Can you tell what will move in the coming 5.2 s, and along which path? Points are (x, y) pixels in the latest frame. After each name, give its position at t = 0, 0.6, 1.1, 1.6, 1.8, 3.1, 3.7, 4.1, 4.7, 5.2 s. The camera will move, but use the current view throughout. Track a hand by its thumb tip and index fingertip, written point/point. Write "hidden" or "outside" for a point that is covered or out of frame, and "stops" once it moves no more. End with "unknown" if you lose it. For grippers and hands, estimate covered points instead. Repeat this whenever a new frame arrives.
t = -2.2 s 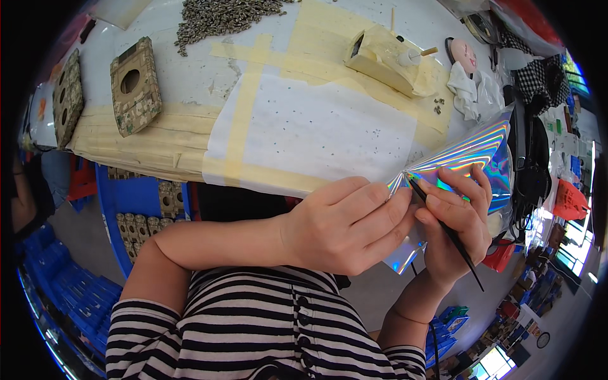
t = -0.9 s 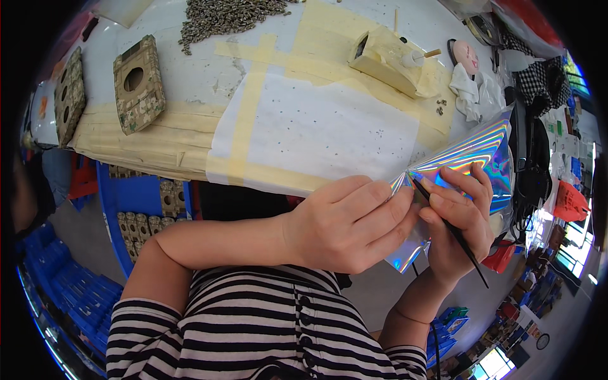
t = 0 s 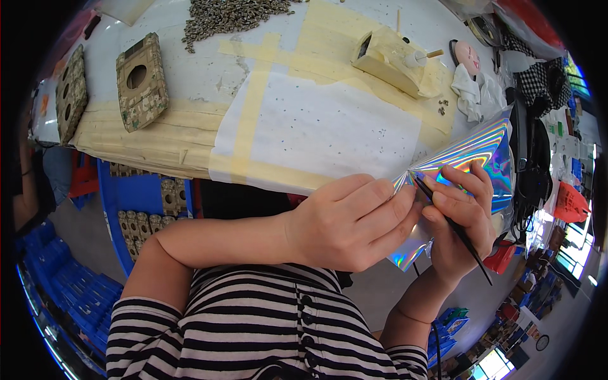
black tweezers: (453, 225) (454, 223) (448, 213) (449, 201) (457, 203) (460, 210) (460, 210) (468, 203) (456, 198) (464, 198)
right hand: (412, 211)/(434, 198) (413, 206)/(435, 197) (406, 196)/(425, 185) (408, 187)/(426, 172) (414, 187)/(433, 175) (420, 197)/(438, 187) (421, 196)/(438, 186) (433, 190)/(443, 182) (415, 184)/(428, 177) (426, 185)/(439, 177)

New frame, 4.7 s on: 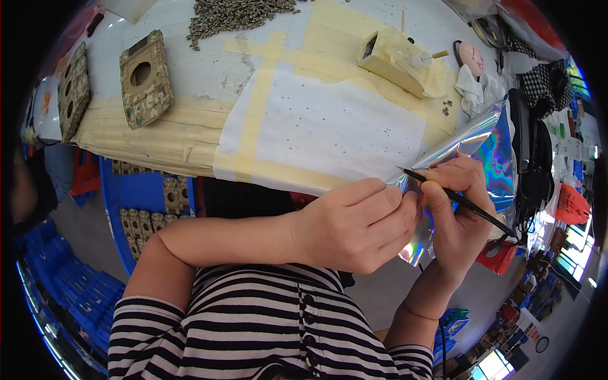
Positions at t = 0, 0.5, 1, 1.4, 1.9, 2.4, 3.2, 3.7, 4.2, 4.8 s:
holographic blue foil sheet: (469, 152) (470, 151) (463, 166) (463, 164) (462, 163) (459, 165) (451, 161) (450, 163) (448, 162) (450, 173)
black tweezers: (460, 199) (467, 199) (464, 224) (460, 227) (459, 228) (458, 240) (440, 244) (435, 245) (434, 244) (462, 260)
left hand: (394, 223)/(410, 212) (392, 224)/(411, 211) (395, 221)/(413, 209) (397, 221)/(412, 212) (392, 221)/(414, 209) (386, 187)/(396, 142) (389, 182)/(398, 131) (391, 181)/(396, 136) (385, 176)/(396, 129) (397, 184)/(408, 136)
right hand: (420, 184)/(432, 178) (430, 185)/(443, 177) (427, 207)/(447, 200) (421, 211)/(441, 201) (423, 216)/(446, 203) (444, 226)/(455, 214) (410, 217)/(435, 212) (405, 217)/(430, 212) (403, 216)/(431, 213) (440, 241)/(460, 232)

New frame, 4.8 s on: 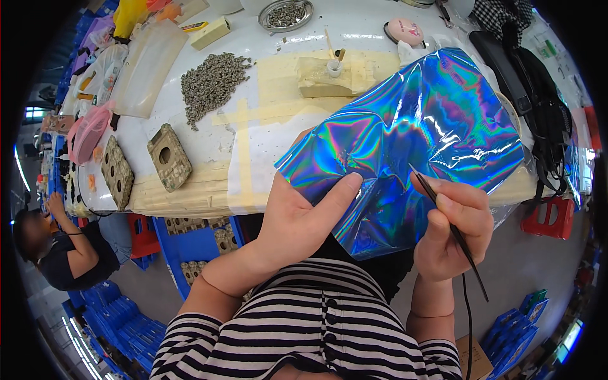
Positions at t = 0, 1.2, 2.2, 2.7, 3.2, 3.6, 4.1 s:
holographic blue foil sheet: (409, 147) hidden (486, 19) (472, 18) (466, 14) (465, 19) (464, 25)
black tweezers: (451, 228) (542, 340) (400, 248) (442, 203) (405, 246) (403, 244) (448, 240)
right hand: (417, 215)/(439, 199) (541, 351)/(548, 325) (373, 202)/(383, 196) (391, 177)/(400, 171) (387, 210)/(388, 197) (383, 210)/(392, 199) (410, 213)/(431, 192)

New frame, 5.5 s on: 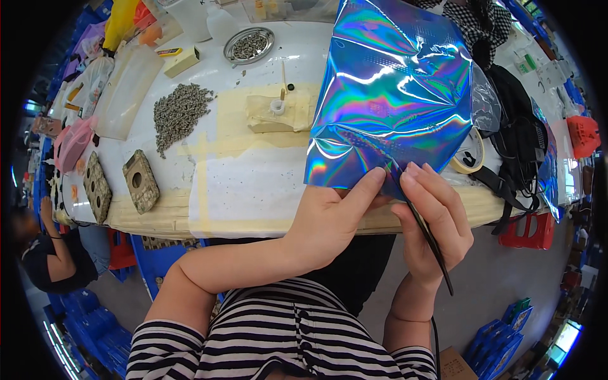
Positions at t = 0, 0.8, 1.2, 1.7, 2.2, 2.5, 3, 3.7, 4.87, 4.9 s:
holographic blue foil sheet: (394, 100) (387, 93) (388, 95) (389, 95) (388, 93) (389, 93) (393, 89) (394, 66) (391, 95) (390, 95)
black tweezers: (425, 231) (417, 223) (423, 223) (423, 226) (409, 240) (409, 235) (410, 224) (325, 133) (399, 238) (399, 238)
left hand: (377, 176)/(390, 159) (369, 164)/(379, 142) (369, 167)/(380, 147) (369, 168)/(379, 148) (369, 167)/(378, 150) (370, 164)/(379, 149) (385, 189)/(394, 180) (402, 186)/(400, 158) (383, 207)/(398, 194) (383, 206)/(398, 193)
right hand: (387, 203)/(403, 176) (378, 194)/(391, 166) (381, 194)/(393, 167) (382, 195)/(394, 167) (374, 195)/(384, 172) unknown

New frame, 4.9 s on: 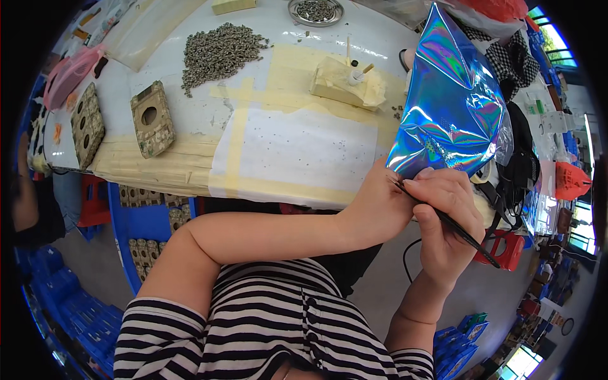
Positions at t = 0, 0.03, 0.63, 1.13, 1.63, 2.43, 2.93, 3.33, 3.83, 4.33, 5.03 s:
holographic blue foil sheet: (451, 104) (451, 104) (453, 95) (458, 97) (447, 127) (455, 141) (455, 140) (448, 131) (449, 97) (452, 95) (452, 112)
black tweezers: (448, 221) (448, 221) (415, 176) (376, 124) (494, 266) (386, 241) (401, 243) (454, 284) (377, 161) (372, 154) (490, 234)
left hand: (420, 195)/(438, 186) (421, 194)/(438, 185) (427, 196)/(431, 167) (431, 191)/(432, 161) (440, 165)/(450, 165) (442, 167)/(452, 169) (442, 165)/(453, 167) (435, 165)/(443, 162) (427, 174)/(434, 169) (420, 175)/(429, 171) (428, 167)/(438, 160)
right hand: (402, 208)/(413, 184) (402, 208)/(413, 184) (363, 174)/(366, 161) (345, 148)/(351, 137) (497, 281)/(482, 240) (387, 229)/(390, 230) (388, 228)/(397, 232) (431, 249)/(450, 268) (357, 147)/(364, 140) (353, 141)/(361, 135) (482, 200)/(489, 211)

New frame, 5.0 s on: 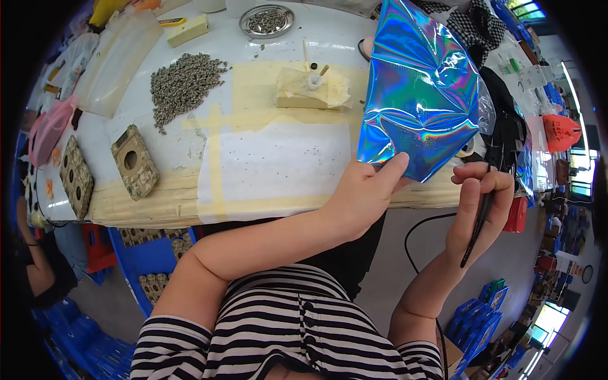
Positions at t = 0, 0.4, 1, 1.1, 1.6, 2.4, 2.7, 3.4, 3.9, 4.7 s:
holographic blue foil sheet: (421, 93) (426, 92) (426, 97) (426, 97) (422, 95) (421, 97) (422, 97) (421, 96) (423, 79) (415, 89)
black tweezers: (483, 209) (451, 197) (450, 209) (440, 213) (433, 213) (431, 217) (432, 217) (432, 217) (402, 172) (472, 170)
left hand: (407, 154)/(416, 144) (397, 152)/(404, 138) (398, 150)/(405, 134) (398, 148)/(407, 135) (396, 149)/(405, 140) (395, 151)/(403, 141) (395, 150)/(403, 141) (392, 149)/(404, 140) (405, 162)/(404, 139) (400, 153)/(410, 143)
right hand: (467, 176)/(477, 185) (422, 167)/(444, 179) (413, 185)/(436, 160) (408, 186)/(427, 161) (400, 182)/(414, 161) (400, 180)/(410, 161) (400, 179)/(412, 159) (399, 180)/(410, 160) (361, 167)/(352, 145) (427, 151)/(441, 130)

